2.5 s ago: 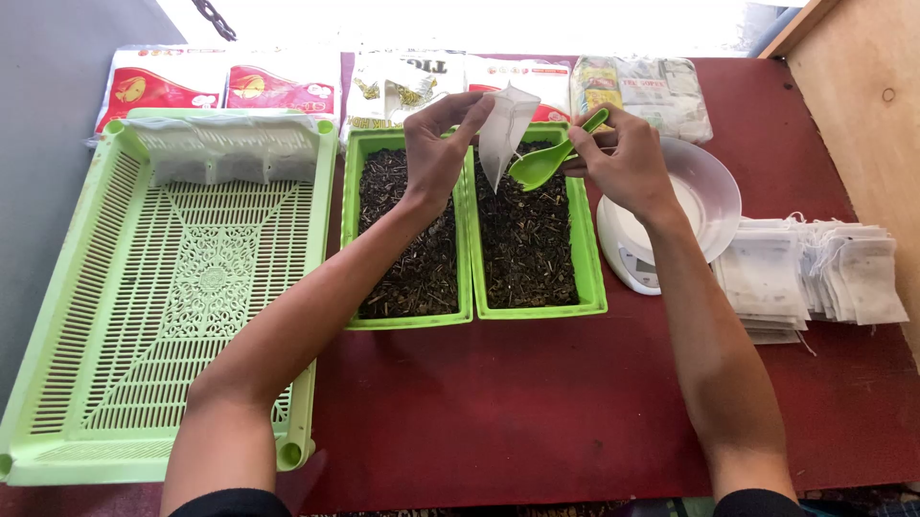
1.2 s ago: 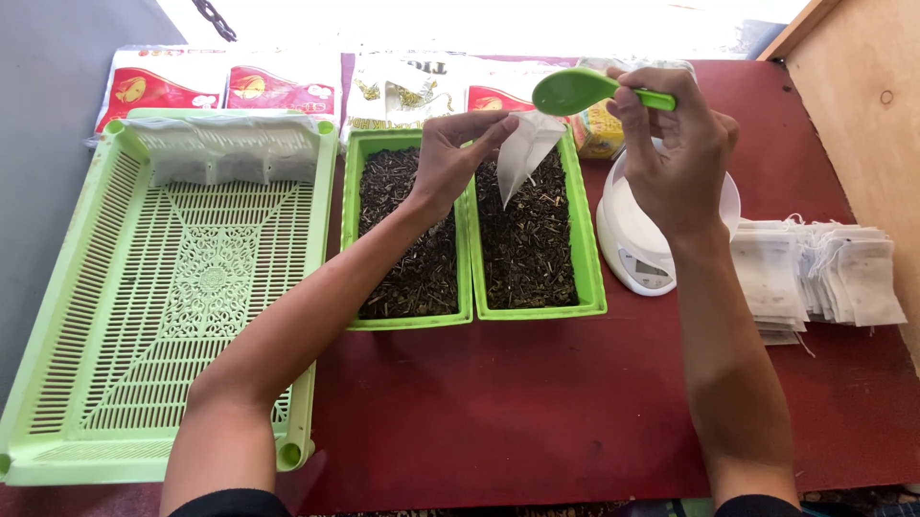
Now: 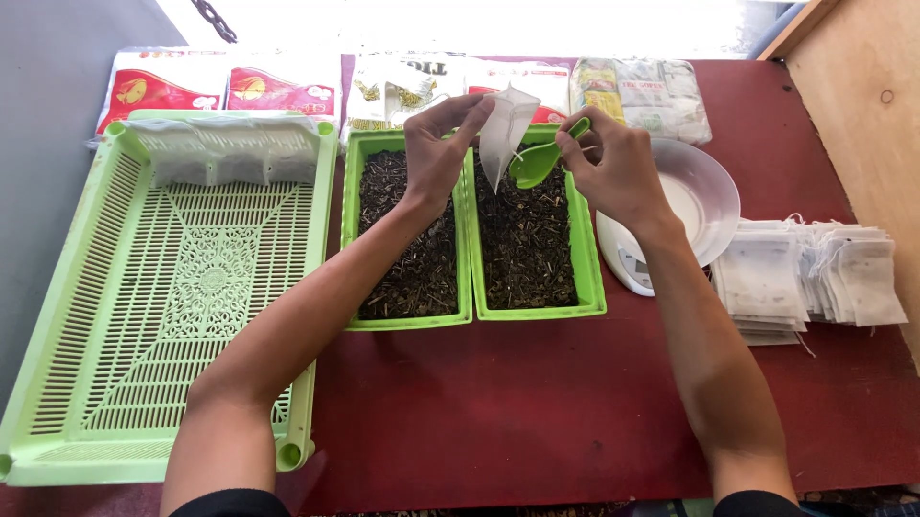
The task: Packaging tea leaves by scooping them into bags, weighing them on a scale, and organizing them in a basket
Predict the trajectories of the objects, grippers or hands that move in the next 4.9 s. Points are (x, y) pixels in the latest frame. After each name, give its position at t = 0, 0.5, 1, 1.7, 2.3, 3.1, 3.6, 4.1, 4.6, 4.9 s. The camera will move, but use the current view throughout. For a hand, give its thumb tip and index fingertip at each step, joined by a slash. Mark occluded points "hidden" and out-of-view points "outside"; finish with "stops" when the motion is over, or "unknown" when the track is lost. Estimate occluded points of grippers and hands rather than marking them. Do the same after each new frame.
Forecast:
white drawstring tea bag: (503, 132) (502, 132) (519, 156) (502, 140) (494, 144) (532, 100) (524, 128) (529, 131) (536, 115) (538, 113)
green plastic scoop: (548, 155) (561, 153) (604, 105) (591, 138) (556, 166) (549, 183) stops
left hand: (490, 108)/(489, 96) (490, 108)/(488, 94) (510, 129)/(512, 118) (490, 110)/(497, 104) (481, 104)/(489, 110) (531, 137)/(532, 134) (528, 146)/(525, 118) (525, 139)/(527, 127) (520, 127)/(524, 130) (520, 133)/(523, 120)
right hand: (557, 138)/(558, 136) (578, 127)/(578, 127) (638, 82)/(640, 90) (602, 117)/(602, 103) (575, 146)/(575, 106) (554, 121)/(549, 122) (528, 141)/(535, 122) (542, 131)/(536, 135) (557, 122)/(556, 145) (558, 127)/(560, 132)

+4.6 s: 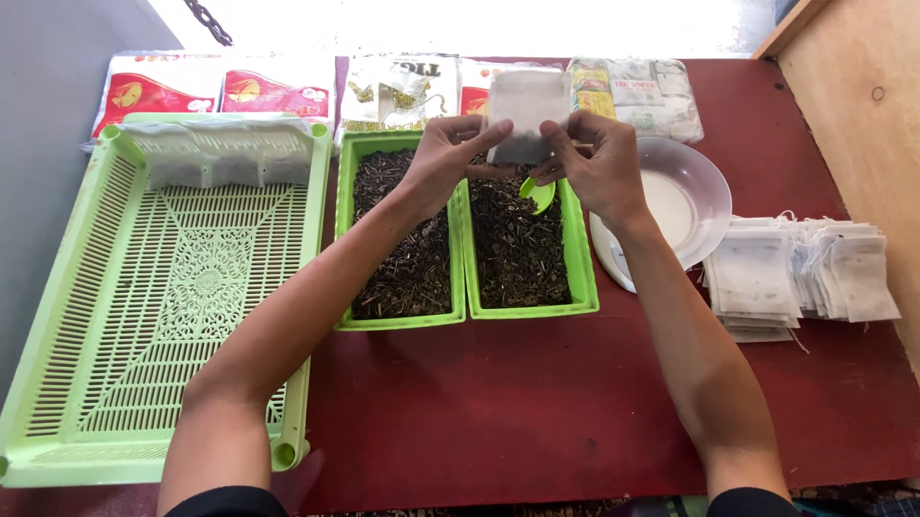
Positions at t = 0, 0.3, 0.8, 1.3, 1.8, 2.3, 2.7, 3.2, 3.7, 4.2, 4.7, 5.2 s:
white drawstring tea bag: (526, 115) (529, 113) (531, 112) (524, 124) (514, 131) (522, 134) (522, 152) (529, 133) (529, 139) (618, 139) (701, 170) (693, 188)
left hand: (510, 126)/(515, 129) (511, 132)/(514, 120) (521, 143)/(514, 114) (509, 128)/(512, 123) (488, 123)/(495, 113) (500, 134)/(511, 129) (508, 142)/(520, 144) (505, 137)/(507, 132) (502, 117)/(500, 112) (603, 160)/(598, 150) (690, 177)/(684, 169) (681, 197)/(672, 184)
right hand: (547, 121)/(546, 144) (548, 126)/(551, 131) (520, 140)/(530, 133) (539, 132)/(539, 127) (539, 135)/(547, 134) (533, 144)/(537, 124) (549, 135)/(554, 134) (555, 122)/(562, 121) (566, 127)/(571, 129) (657, 126)/(674, 128) (728, 158)/(743, 175) (706, 186)/(698, 174)

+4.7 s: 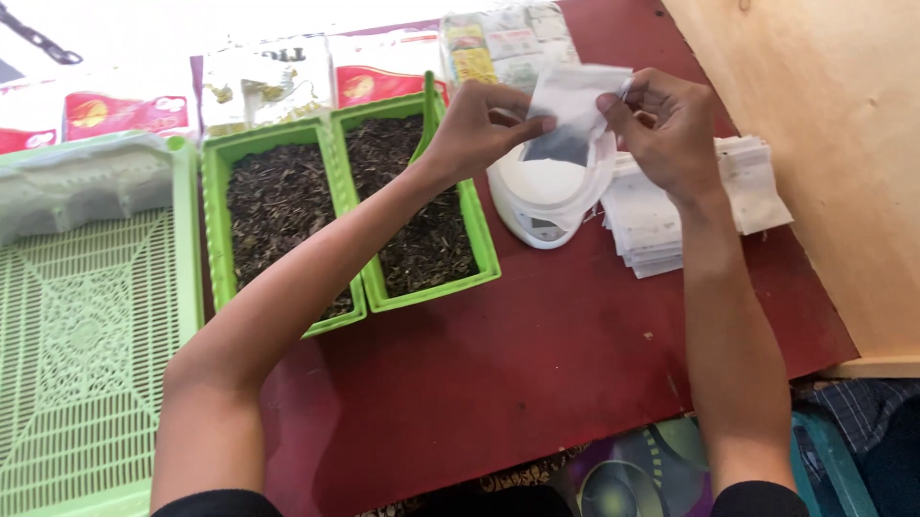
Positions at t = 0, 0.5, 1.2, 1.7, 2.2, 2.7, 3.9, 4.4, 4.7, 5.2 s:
white drawstring tea bag: (574, 113) (574, 134) (565, 158) (572, 153) (568, 144) (562, 142) (557, 139) (569, 143) (573, 146) (579, 127)
left hand: (558, 123)/(557, 115) (563, 145)/(557, 133) (547, 167)/(549, 155) (537, 152)/(546, 140) (551, 140)/(550, 135) (550, 136)/(538, 142) (550, 141)/(540, 143) (550, 145)/(544, 137) (536, 138)/(557, 127) (561, 132)/(547, 148)
right hand: (599, 96)/(616, 112) (580, 129)/(577, 119) (571, 160)/(571, 145) (582, 147)/(586, 138) (599, 234)/(623, 94) (565, 235)/(614, 93) (557, 240)/(597, 95) (600, 161)/(609, 107) (614, 138)/(608, 125) (609, 129)/(603, 151)

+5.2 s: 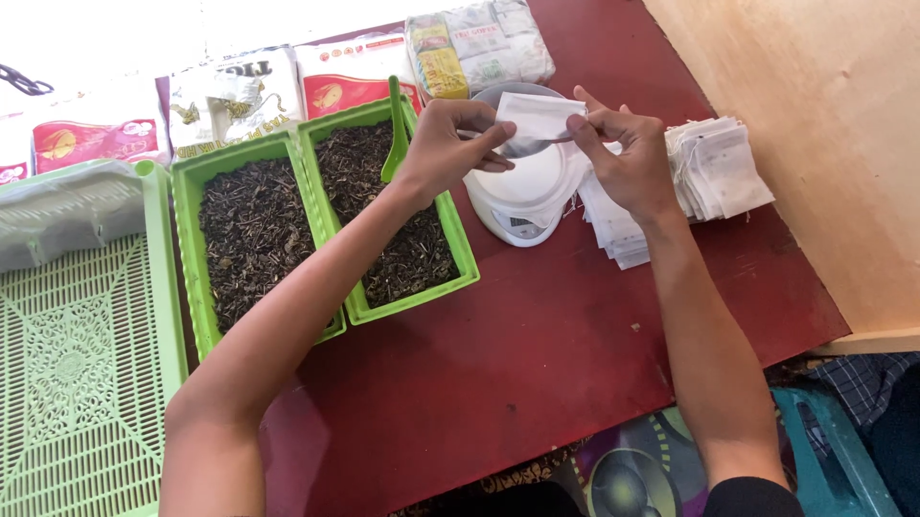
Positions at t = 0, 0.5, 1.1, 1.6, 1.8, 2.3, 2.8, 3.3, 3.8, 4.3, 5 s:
white drawstring tea bag: (536, 122) (537, 127) (537, 149) (548, 140) (545, 152) (549, 122) (547, 140) (543, 140) (529, 152) (527, 138) (527, 142)
left hand: (517, 128)/(506, 145) (534, 142)/(532, 121) (534, 158)/(545, 142) (520, 150)/(535, 129) (531, 155)/(537, 140) (526, 125)/(519, 131) (524, 131)/(521, 135) (507, 144)/(514, 134) (495, 155)/(504, 146) (498, 151)/(497, 150) (498, 158)/(498, 152)
right hand: (567, 122)/(564, 144) (559, 130)/(558, 121) (538, 150)/(557, 141) (549, 138)/(559, 125) (533, 156)/(552, 138) (563, 125)/(595, 145) (552, 135)/(561, 134) (562, 128)/(565, 122) (556, 152)/(546, 132) (551, 133)/(562, 148) (547, 143)/(556, 146)

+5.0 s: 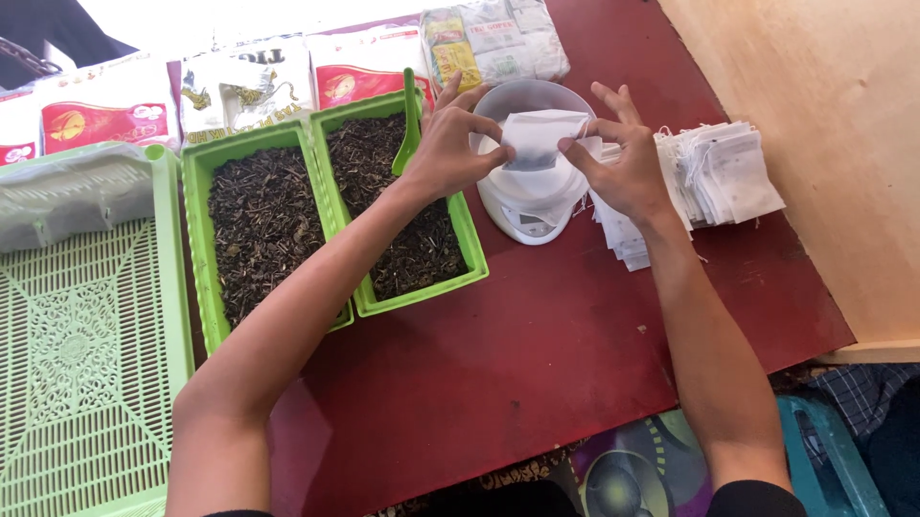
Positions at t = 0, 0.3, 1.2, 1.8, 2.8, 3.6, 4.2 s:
left hand: (511, 155)/(511, 148) (512, 158)/(511, 152) (516, 157)/(507, 152) (525, 156)/(520, 137) (521, 152)/(518, 145) (520, 141)/(518, 154) (514, 125)/(532, 106)
right hand: (561, 141)/(570, 145) (556, 148)/(567, 145) (553, 151)/(569, 150) (554, 150)/(561, 135) (554, 151)/(560, 138) (555, 147)/(557, 143) (575, 123)/(575, 114)

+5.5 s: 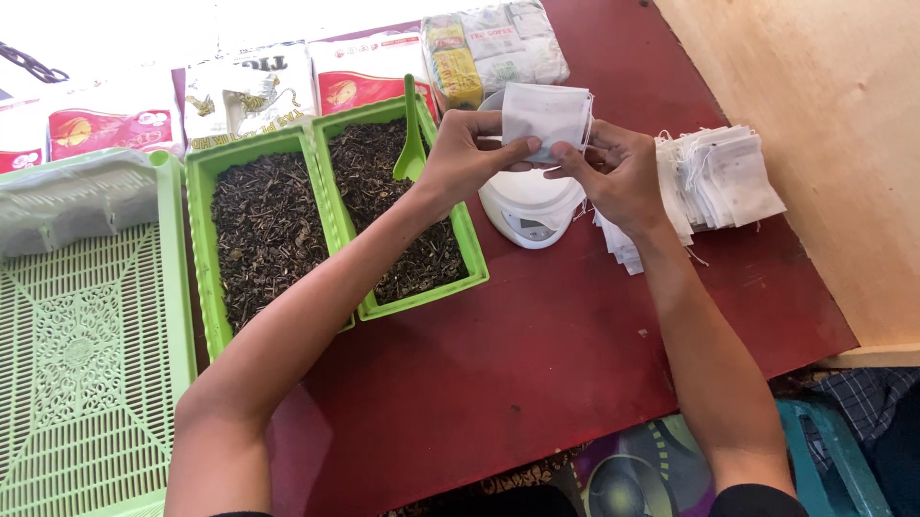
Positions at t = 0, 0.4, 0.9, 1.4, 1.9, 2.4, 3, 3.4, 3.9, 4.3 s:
white drawstring tea bag: (546, 122) (562, 109) (562, 114) (562, 122) (560, 121) (551, 139) (554, 128) (561, 115) (568, 108) (564, 122)
left hand: (543, 141)/(540, 123) (552, 153)/(549, 131) (547, 149)/(544, 133) (549, 151)/(547, 134) (549, 148)/(545, 141) (537, 140)/(540, 123) (544, 140)/(538, 131) (545, 135)/(541, 134) (538, 136)/(533, 125) (551, 150)/(542, 129)
right hand: (554, 144)/(555, 138) (584, 126)/(573, 140) (554, 146)/(558, 133) (562, 140)/(561, 128) (557, 144)/(556, 126) (571, 138)/(566, 129) (557, 146)/(572, 125) (572, 132)/(565, 130) (580, 122)/(587, 125) (555, 138)/(562, 132)

